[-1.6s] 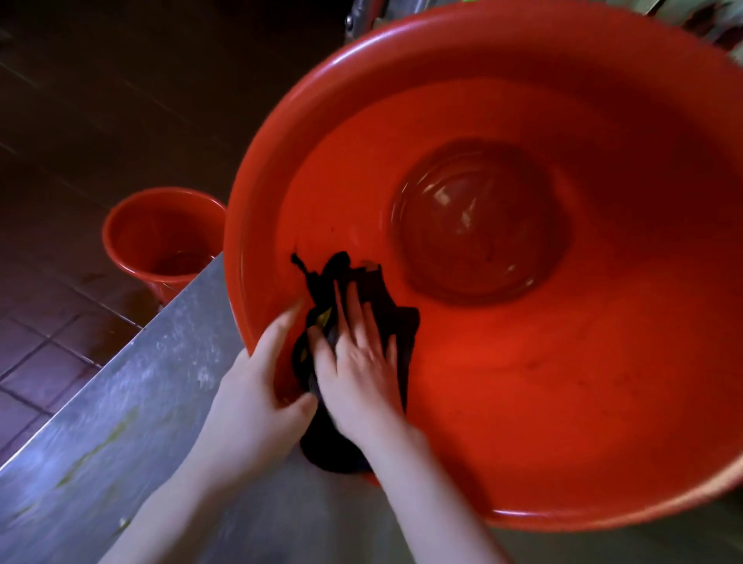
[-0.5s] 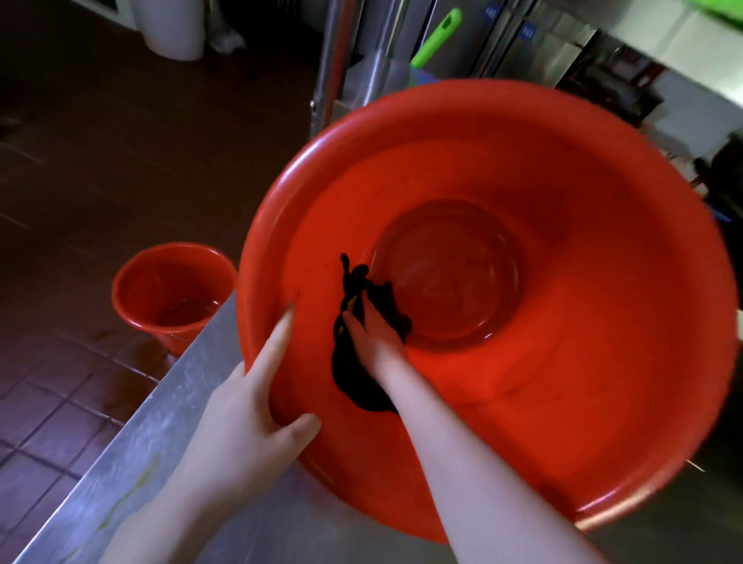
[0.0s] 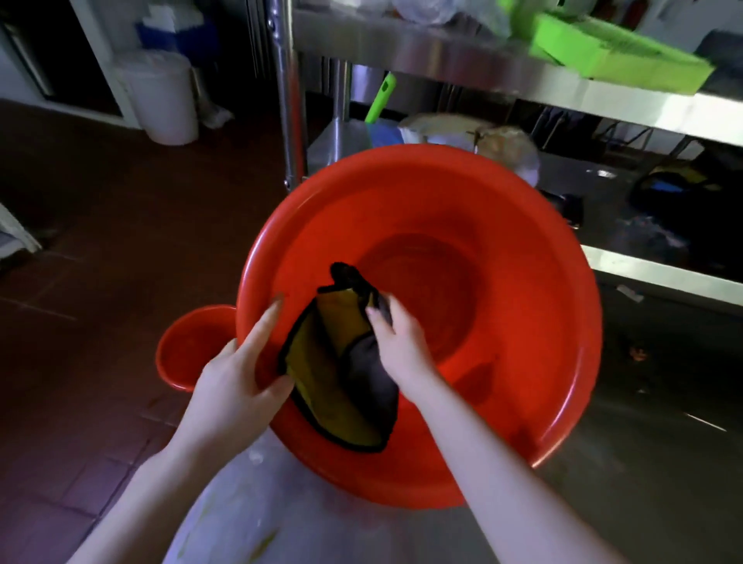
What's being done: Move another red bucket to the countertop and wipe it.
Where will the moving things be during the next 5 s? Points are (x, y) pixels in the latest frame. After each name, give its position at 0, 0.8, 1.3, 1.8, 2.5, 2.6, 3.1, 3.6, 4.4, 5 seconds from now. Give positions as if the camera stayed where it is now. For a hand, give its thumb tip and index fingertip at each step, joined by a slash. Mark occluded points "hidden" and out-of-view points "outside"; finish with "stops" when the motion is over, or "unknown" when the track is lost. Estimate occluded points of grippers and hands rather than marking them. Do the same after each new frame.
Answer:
red plastic bucket: (420, 320) (423, 306) (421, 285) (428, 289) (432, 288) (438, 289) (446, 295) (449, 298) (446, 284) (441, 285)
dark grey and yellow cloth: (342, 361) (398, 332) (375, 292) (414, 331) (403, 356) (436, 336) (386, 365) (451, 331) (424, 252) (365, 334)
left hand: (288, 375)/(281, 292) (288, 303)/(301, 213) (283, 291)/(297, 204) (291, 294)/(304, 214) (305, 299)/(316, 209) (311, 301)/(323, 211) (316, 303)/(328, 218) (316, 305)/(332, 219) (308, 305)/(320, 217) (302, 305)/(311, 216)
right hand: (372, 308)/(370, 297) (366, 363)/(353, 336) (353, 314)/(335, 287) (415, 342)/(403, 316) (394, 346)/(398, 348) (422, 326)/(424, 321) (364, 355)/(369, 363) (430, 333)/(433, 324) (402, 268)/(386, 251) (358, 339)/(342, 335)

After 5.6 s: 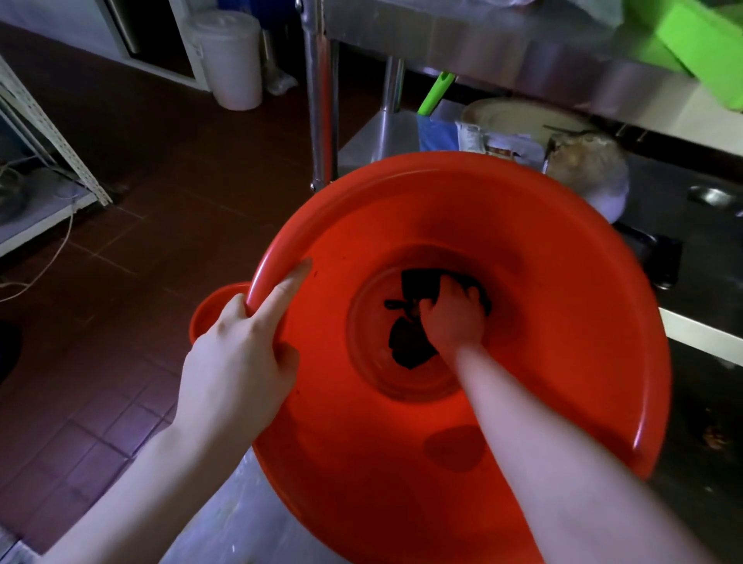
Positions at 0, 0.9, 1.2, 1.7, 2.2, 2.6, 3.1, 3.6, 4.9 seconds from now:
red plastic bucket: (455, 355) (453, 356) (466, 364) (448, 369) (480, 398) (451, 383) (387, 418) (365, 483) (256, 547)
dark grey and yellow cloth: (430, 312) (392, 310) (433, 309) (403, 349) (409, 397) (426, 381) (659, 448) outside (277, 499)
left hand: (287, 349)/(303, 255) (282, 348)/(297, 254) (289, 362)/(306, 267) (282, 375)/(288, 283) (312, 388)/(332, 298) (295, 392)/(305, 289) (303, 444)/(274, 398) outside/(338, 492) (178, 350)/(176, 361)
right hand: (427, 302)/(446, 281) (381, 305)/(387, 266) (409, 308)/(436, 272) (389, 361)/(377, 325) (423, 403)/(417, 392) (466, 361)/(454, 323) (737, 444)/(733, 396) unknown

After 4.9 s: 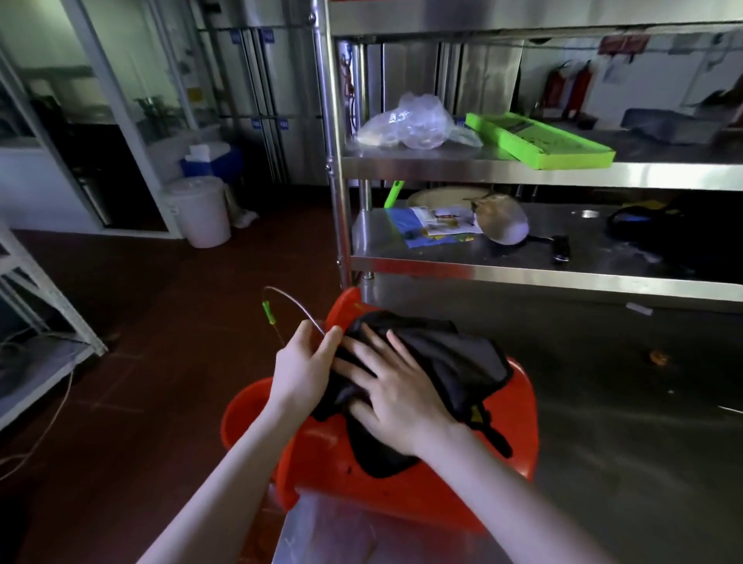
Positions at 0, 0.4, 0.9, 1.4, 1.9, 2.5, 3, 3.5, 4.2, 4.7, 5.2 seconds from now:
red plastic bucket: (406, 424) (404, 415) (408, 399) (413, 393) (413, 400) (417, 397) (417, 393) (416, 402) (416, 380) (416, 389) (418, 391)
dark grey and yellow cloth: (412, 384) (471, 369) (507, 376) (444, 363) (428, 372) (428, 393) (387, 383) (399, 362) (499, 407) (399, 384) (408, 396)
left hand: (337, 328)/(333, 340) (344, 318)/(318, 301) (335, 312)/(336, 297) (339, 309)/(348, 290) (335, 313)/(338, 294) (338, 315)/(340, 295) (339, 320)/(343, 295) (334, 334)/(330, 306) (329, 341)/(333, 312) (323, 359)/(325, 334) (340, 317)/(327, 288)
right hand: (347, 393)/(329, 354) (422, 333)/(427, 318) (468, 340)/(474, 330) (402, 354)/(408, 322) (399, 394)/(369, 365) (410, 357)/(415, 325) (349, 357)/(358, 316) (365, 305)/(365, 293) (484, 373)/(477, 336) (350, 371)/(353, 328) (369, 401)/(365, 347)

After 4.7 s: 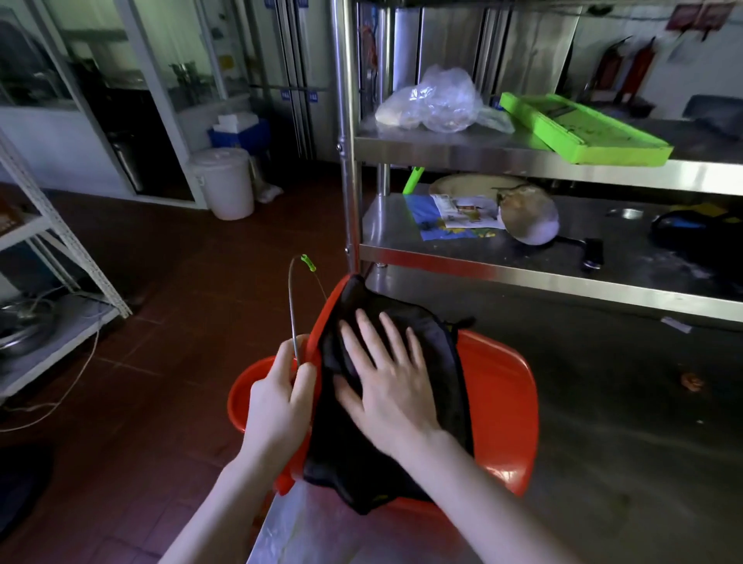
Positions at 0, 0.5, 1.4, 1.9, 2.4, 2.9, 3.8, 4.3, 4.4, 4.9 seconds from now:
red plastic bucket: (406, 401) (408, 404) (416, 398) (423, 389) (429, 391) (448, 375) (440, 377) (439, 391) (439, 395) (394, 398)
dark grey and yellow cloth: (389, 393) (396, 408) (439, 381) (502, 412) (405, 383) (419, 384) (489, 386) (407, 381) (418, 379) (418, 415)
left hand: (309, 359)/(313, 332) (330, 315)/(320, 282) (330, 334)/(333, 306) (338, 355)/(338, 327) (335, 361)/(332, 326) (363, 324)/(370, 292) (360, 334)/(366, 302) (348, 368)/(349, 339) (345, 378)/(349, 347) (338, 303)/(320, 273)
right hand: (337, 375)/(346, 327) (354, 409)/(355, 350) (430, 310)/(426, 299) (495, 363)/(505, 330) (353, 355)/(371, 311) (375, 387)/(389, 338) (474, 321)/(477, 300) (360, 345)/(376, 304) (389, 329)/(404, 297) (361, 421)/(372, 361)

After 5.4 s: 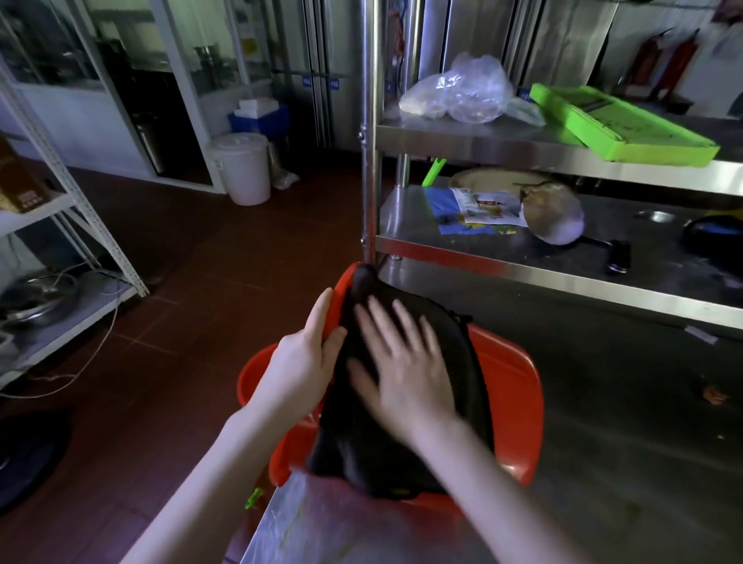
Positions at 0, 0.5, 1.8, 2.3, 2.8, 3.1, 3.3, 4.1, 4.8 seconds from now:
red plastic bucket: (409, 401) (404, 386) (402, 384) (448, 386) (447, 390) (450, 387) (448, 381) (444, 395) (442, 397)
dark grey and yellow cloth: (401, 386) (413, 370) (387, 374) (417, 384) (434, 400) (438, 403) (439, 375) (440, 388) (430, 372)
left hand: (339, 327)/(331, 282) (329, 344)/(317, 297) (324, 342)/(314, 306) (365, 319)/(367, 290) (362, 318)/(367, 310) (385, 281)/(381, 263) (370, 312)/(369, 285) (358, 327)/(362, 313) (359, 340)/(363, 302)
right hand: (352, 361)/(362, 312) (397, 310)/(405, 285) (340, 342)/(351, 298) (374, 362)/(394, 316) (376, 407)/(384, 352) (383, 404)/(389, 346) (416, 316)/(432, 284) (392, 352)/(403, 308) (395, 306)/(407, 281)

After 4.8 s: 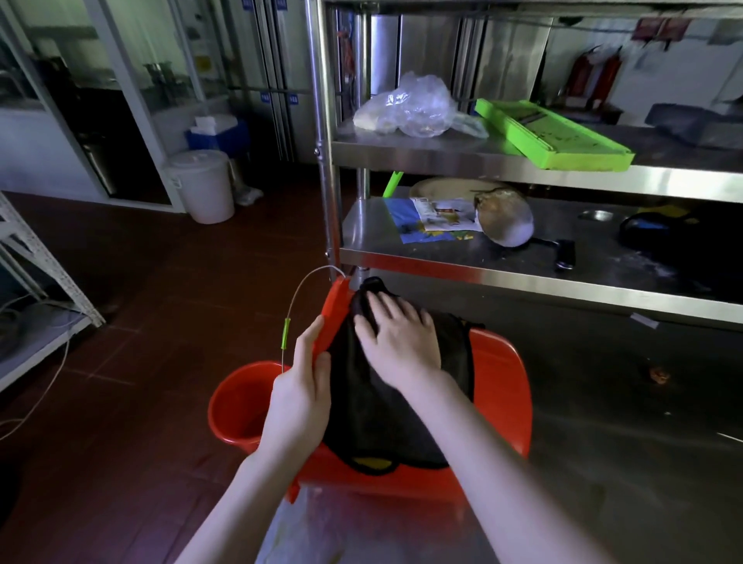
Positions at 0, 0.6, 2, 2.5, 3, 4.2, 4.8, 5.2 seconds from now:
red plastic bucket: (409, 401) (408, 407) (407, 387) (353, 401) (335, 430) (326, 435) (319, 377) (309, 373)
dark grey and yellow cloth: (398, 378) (478, 417) (379, 383) (422, 416) (396, 419) (388, 461) (488, 513) (488, 513)
left hand: (324, 353)/(326, 315) (322, 385)/(320, 342) (317, 367)/(308, 327) (275, 305)/(267, 321) (254, 326)/(260, 308) (254, 362)/(254, 324) (279, 335)/(293, 281) (304, 417)/(342, 380)
right hand: (359, 316)/(370, 291) (470, 339)/(473, 324) (331, 347)/(333, 310) (372, 374)/(366, 330) (368, 332)/(380, 326) (340, 474)/(321, 406) (449, 394)/(449, 364) (400, 306)/(417, 294)

